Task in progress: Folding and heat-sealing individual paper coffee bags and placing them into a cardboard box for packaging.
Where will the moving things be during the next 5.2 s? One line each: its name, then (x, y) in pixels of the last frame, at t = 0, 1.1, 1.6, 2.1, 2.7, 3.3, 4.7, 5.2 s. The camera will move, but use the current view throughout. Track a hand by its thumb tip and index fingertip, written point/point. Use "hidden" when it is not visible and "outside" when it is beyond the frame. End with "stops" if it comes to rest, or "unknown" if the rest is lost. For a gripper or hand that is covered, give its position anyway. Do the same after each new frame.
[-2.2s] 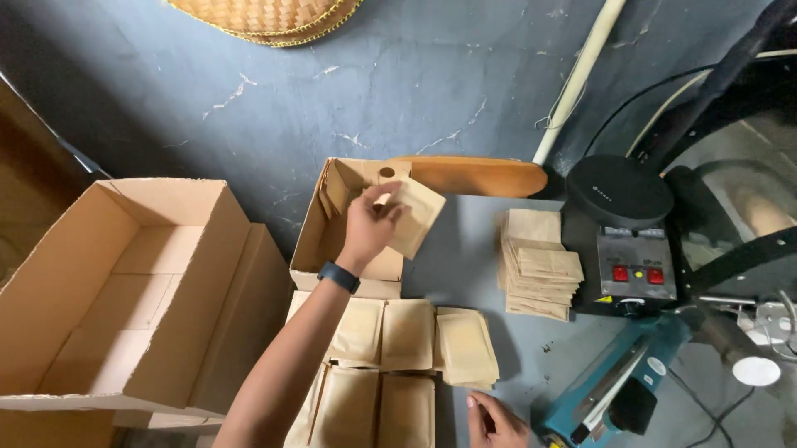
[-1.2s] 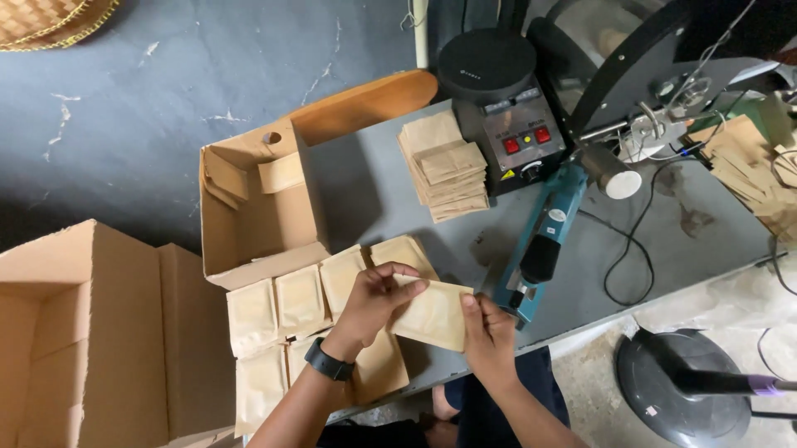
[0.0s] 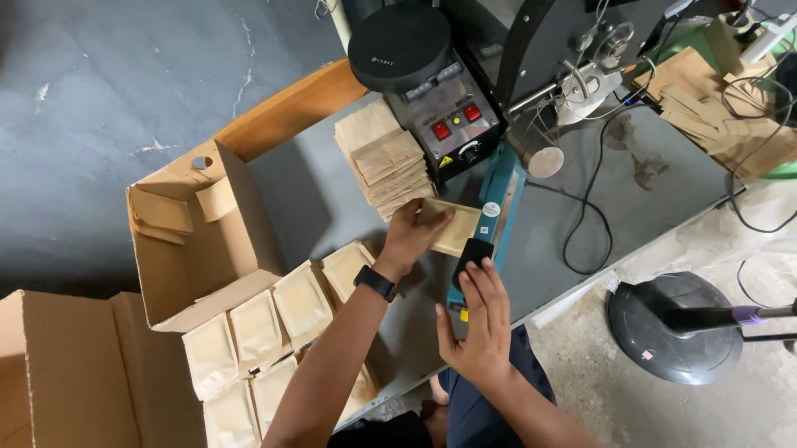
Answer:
brown paper coffee bag: (452, 228) (457, 232) (458, 236) (459, 237) (459, 236) (459, 236) (461, 237) (432, 221)
left hand: (452, 211)/(441, 208) (450, 210)/(446, 212) (444, 215)/(443, 224) (441, 213)/(439, 224) (442, 214)/(439, 225) (442, 215)/(441, 227) (445, 216)/(443, 224) (413, 227)/(413, 203)
right hand: (440, 306)/(461, 275) (443, 308)/(456, 288) (440, 309)/(455, 291) (440, 308)/(454, 292) (442, 308)/(454, 292) (444, 309)/(455, 293) (445, 309)/(456, 290) (439, 307)/(458, 283)

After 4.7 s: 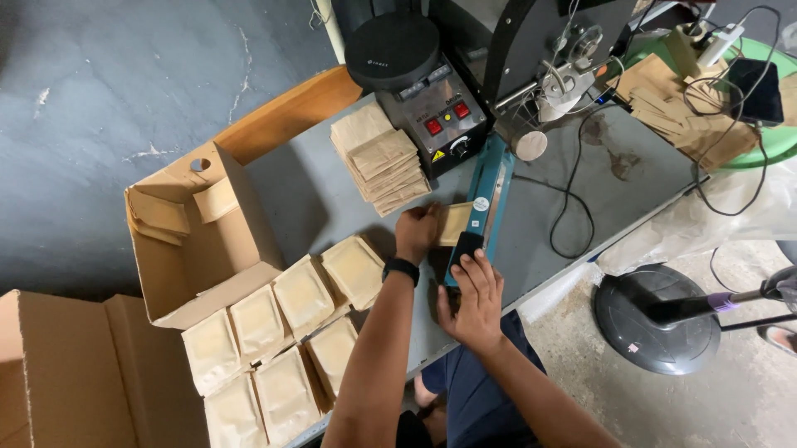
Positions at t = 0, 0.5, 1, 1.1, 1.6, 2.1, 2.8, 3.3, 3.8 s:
brown paper coffee bag: (452, 224) (425, 207) (426, 205) (426, 204) (443, 218) (444, 217) (447, 219) (447, 226) (450, 227)
left hand: (437, 203)/(435, 214) (407, 213)/(406, 191) (411, 221)/(416, 210) (412, 216)/(411, 208) (431, 221)/(435, 206) (436, 223)/(437, 208) (438, 227)/(437, 211) (442, 214)/(424, 210) (435, 211)/(421, 215)
right hand: (441, 286)/(451, 266) (436, 278)/(454, 252) (436, 273)/(454, 246) (437, 272)/(455, 244) (439, 275)/(455, 251) (440, 283)/(453, 260) (442, 284)/(450, 263) stops

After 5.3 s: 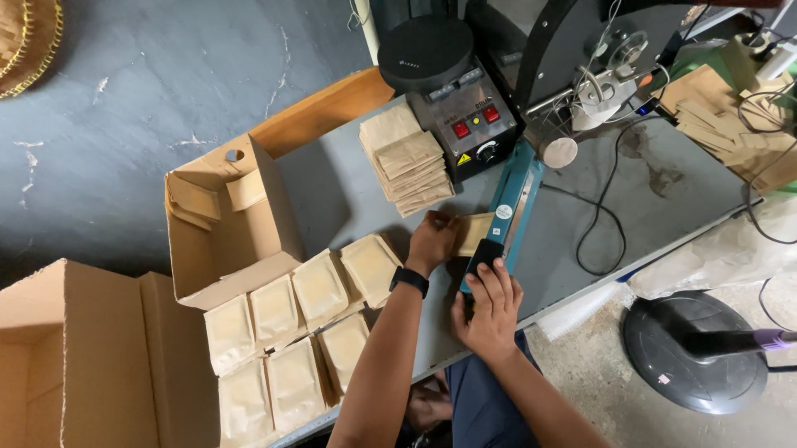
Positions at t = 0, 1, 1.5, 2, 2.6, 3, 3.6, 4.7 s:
brown paper coffee bag: (471, 234) (474, 235) (474, 235) (476, 238) (440, 230) (368, 294) (364, 327) (397, 301)
left hand: (459, 217)/(446, 219) (459, 220)/(449, 223) (460, 219)/(449, 222) (466, 221)/(466, 236) (405, 213)/(404, 217) (320, 286)/(323, 283) (319, 328)/(317, 322) (374, 347)/(352, 343)
right hand: (460, 292)/(467, 274) (459, 293)/(466, 276) (462, 295)/(468, 276) (461, 300)/(473, 279) (450, 297)/(479, 254) (406, 320)/(441, 270) (397, 322)/(398, 320) (424, 305)/(426, 305)

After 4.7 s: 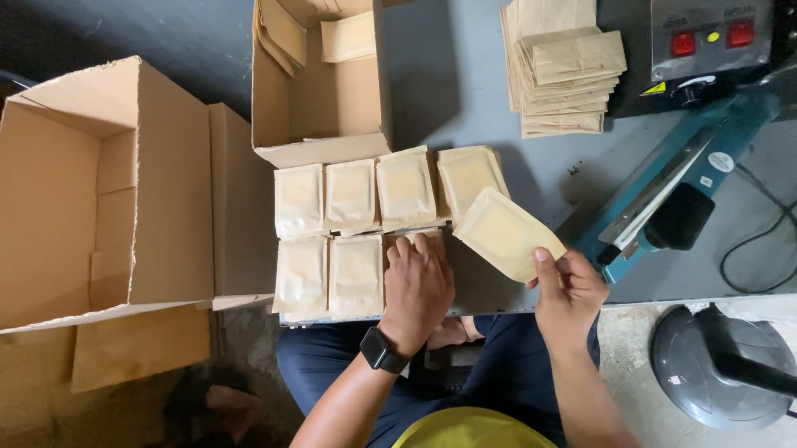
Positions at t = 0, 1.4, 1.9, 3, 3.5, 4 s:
brown paper coffee bag: (508, 235) (466, 266) (451, 266) (418, 266) stops
left hand: (446, 265)/(423, 252) (461, 301)/(455, 271) (411, 295)/(401, 268) (413, 306)/(417, 288) outside/(519, 399) unknown
right hand: (542, 252)/(541, 252) (491, 276)/(506, 243) (472, 279)/(468, 266) (436, 285)/(432, 264) (458, 267)/(467, 245) (509, 261)/(521, 243)

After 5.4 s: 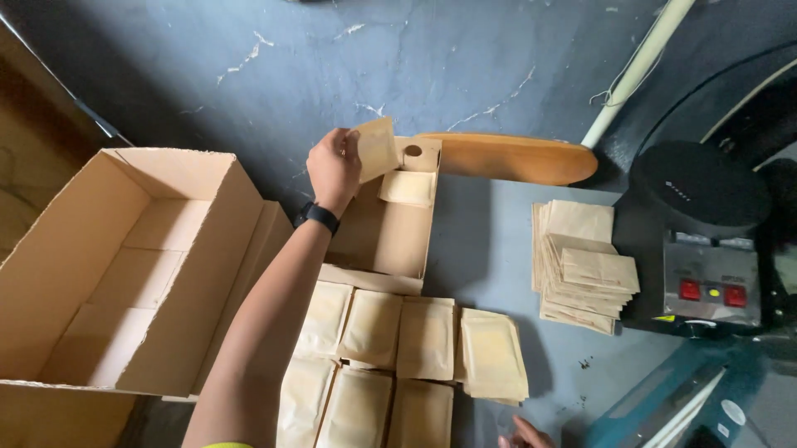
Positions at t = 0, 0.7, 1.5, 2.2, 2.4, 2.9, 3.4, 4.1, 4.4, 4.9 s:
brown paper coffee bag: (375, 148) (477, 316) (552, 382) (637, 392) (642, 394) (647, 396) (643, 393) (631, 393) (623, 398) (621, 394)
teal heat sealer: (691, 408) (691, 408) (691, 408) (670, 416) (663, 413) (655, 409) stops
left hand: (351, 135)/(354, 145) (478, 285)/(461, 286) (541, 344)/(538, 321) (647, 389)/(641, 368) (649, 393)/(645, 372) (656, 392)/(652, 370) (650, 390)/(646, 369) (621, 359)/(612, 367) (605, 357)/(588, 381) (601, 357)/(591, 363)

